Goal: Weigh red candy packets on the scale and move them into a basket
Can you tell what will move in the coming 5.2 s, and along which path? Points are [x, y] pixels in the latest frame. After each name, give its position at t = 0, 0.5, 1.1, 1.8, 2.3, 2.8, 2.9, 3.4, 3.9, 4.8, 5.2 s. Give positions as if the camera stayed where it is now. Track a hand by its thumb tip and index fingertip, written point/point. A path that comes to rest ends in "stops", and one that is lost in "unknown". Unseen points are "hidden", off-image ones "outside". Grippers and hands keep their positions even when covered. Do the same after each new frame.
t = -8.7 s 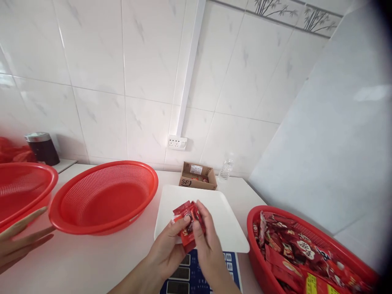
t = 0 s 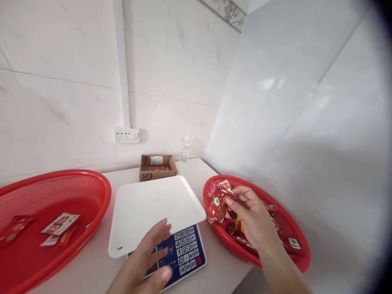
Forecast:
red floral candy packet: [218, 204] [169, 247] [136, 226] [120, 194] [157, 214] [148, 197] [146, 190] stops
bright red candy packet: hidden hidden hidden hidden hidden hidden hidden hidden hidden [224, 204] [224, 194]
right hand: [226, 198]/[232, 195] [175, 235]/[175, 235] [225, 209]/[226, 197] [207, 175]/[200, 174] [159, 206]/[159, 211] [186, 207]/[184, 198] [208, 209]/[203, 198] [219, 218]/[217, 199] [238, 201]/[236, 183] [229, 210]/[223, 207] [226, 196]/[221, 192]

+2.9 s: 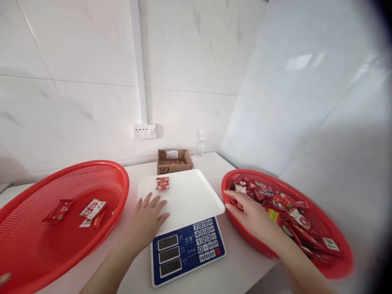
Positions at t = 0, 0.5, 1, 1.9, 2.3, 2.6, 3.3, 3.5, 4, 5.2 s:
bright red candy packet: hidden hidden hidden [244, 198] [244, 188] [194, 194] [168, 207] [173, 211] [173, 197] [166, 198]
dark red candy packet: hidden hidden hidden hidden hidden [204, 191] [191, 186] [191, 188] [182, 186] [183, 185]
left hand: [165, 212]/[166, 203] [173, 231]/[178, 214] [165, 233]/[171, 214] [167, 240]/[174, 221] [172, 241]/[179, 223] [175, 248]/[183, 229] [169, 233]/[175, 214] [177, 216]/[177, 207] [180, 207]/[177, 184] [163, 238]/[171, 214]
right hand: [227, 202]/[222, 192] [239, 212]/[235, 193] [259, 196]/[257, 177] [249, 205]/[242, 201] [247, 191]/[241, 186] [198, 191]/[194, 189] [189, 183]/[185, 173] [192, 186]/[187, 176] [184, 189]/[181, 186] [236, 212]/[233, 201]

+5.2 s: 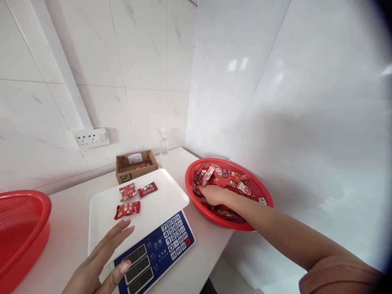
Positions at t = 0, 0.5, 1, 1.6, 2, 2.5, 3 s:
large red floral candy packet: hidden [200, 190] [204, 180] [153, 246] [157, 214] [150, 213] [148, 213]
left hand: [121, 260]/[128, 228] [126, 266]/[133, 235] [121, 273]/[128, 242] [146, 266]/[152, 241] [133, 241]/[136, 220] [144, 214]/[136, 195] [145, 217]/[140, 198]
right hand: [200, 201]/[198, 191] [203, 197]/[196, 189] [207, 185]/[198, 173] [148, 264]/[144, 232] [160, 216]/[150, 209] [147, 212]/[140, 207] [148, 199]/[147, 191]

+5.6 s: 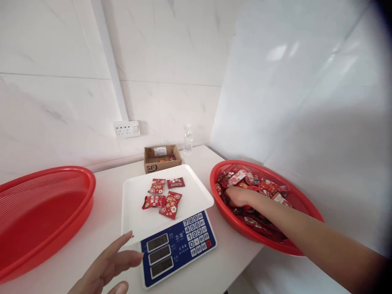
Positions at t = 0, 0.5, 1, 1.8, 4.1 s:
small red and white candy packet: hidden [198, 186] [167, 183] [160, 194] [160, 194]
right hand: [228, 204]/[228, 203] [201, 187]/[192, 178] [172, 184]/[163, 185] [204, 223]/[210, 196] [199, 236]/[195, 217]

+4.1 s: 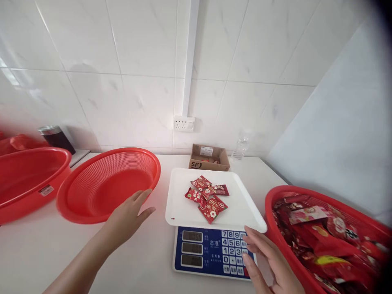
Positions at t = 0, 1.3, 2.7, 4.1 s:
bright red candy packet: [194, 195] [186, 195] hidden [130, 204]
dark red candy packet: [220, 189] [220, 189] [220, 189] [222, 198]
large red floral candy packet: [212, 207] [220, 195] hidden [141, 203]
small red and white candy packet: [209, 192] [209, 192] [205, 196] [110, 184]
left hand: [151, 204]/[150, 190] [188, 189]/[191, 190] [145, 196]/[148, 188] [208, 194]/[209, 184]
right hand: [245, 255]/[244, 233] [226, 200]/[219, 195] [210, 198]/[199, 192] [225, 201]/[218, 199]

